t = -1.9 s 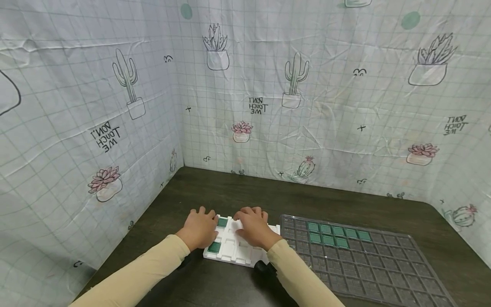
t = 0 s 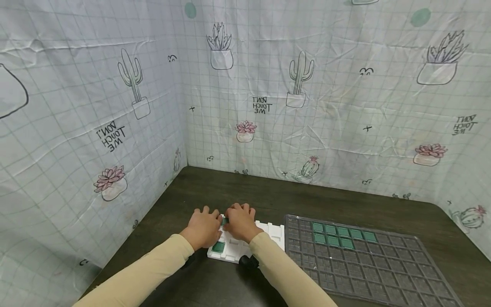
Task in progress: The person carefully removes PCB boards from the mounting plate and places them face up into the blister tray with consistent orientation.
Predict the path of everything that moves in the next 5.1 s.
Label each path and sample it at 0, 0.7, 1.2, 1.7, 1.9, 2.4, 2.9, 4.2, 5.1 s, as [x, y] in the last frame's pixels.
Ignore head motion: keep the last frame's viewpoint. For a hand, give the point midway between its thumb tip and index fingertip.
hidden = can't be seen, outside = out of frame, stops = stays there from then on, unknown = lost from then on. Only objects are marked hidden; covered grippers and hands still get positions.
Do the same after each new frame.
small green PCB board: [225, 222] [227, 221] [231, 222] [233, 222] [234, 222] [240, 220] [250, 218] [335, 228] [357, 235]
right hand: [227, 223] [231, 223] [234, 223] [236, 223] [237, 222] [242, 221] [251, 220] [333, 230] [354, 239]

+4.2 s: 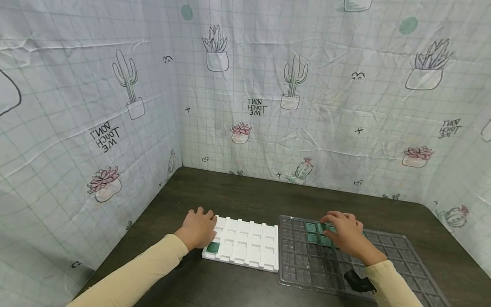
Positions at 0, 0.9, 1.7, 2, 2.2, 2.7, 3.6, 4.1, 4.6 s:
small green PCB board: [328, 228] [348, 235] [353, 242] stops
right hand: [326, 230] [346, 238] [356, 243] [356, 243] [356, 243] [353, 241] [313, 226] [299, 226] [292, 225]

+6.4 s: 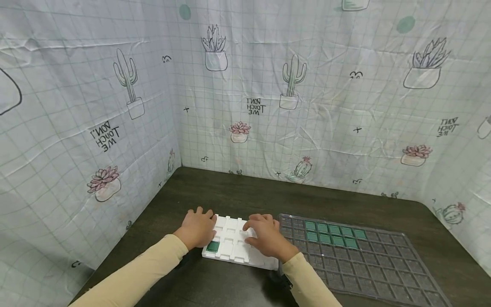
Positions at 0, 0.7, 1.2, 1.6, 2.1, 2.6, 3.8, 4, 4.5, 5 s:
small green PCB board: [213, 246] [213, 246] [213, 246] [213, 244] [213, 245] [213, 245] [226, 243] [229, 242] [238, 241] [246, 239]
right hand: [248, 237] [229, 243] [220, 246] [216, 247] [215, 248] [216, 247] [230, 244] [233, 244] [241, 242] [249, 241]

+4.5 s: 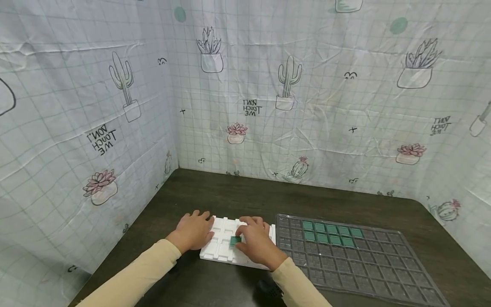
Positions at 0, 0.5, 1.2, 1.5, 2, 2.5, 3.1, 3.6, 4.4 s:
small green PCB board: [236, 241] [243, 239] [255, 237] [268, 237] [283, 237] [294, 238] [313, 240] [327, 242] [347, 239]
right hand: [239, 243] [246, 241] [259, 239] [271, 239] [286, 240] [299, 240] [317, 243] [330, 245] [349, 242]

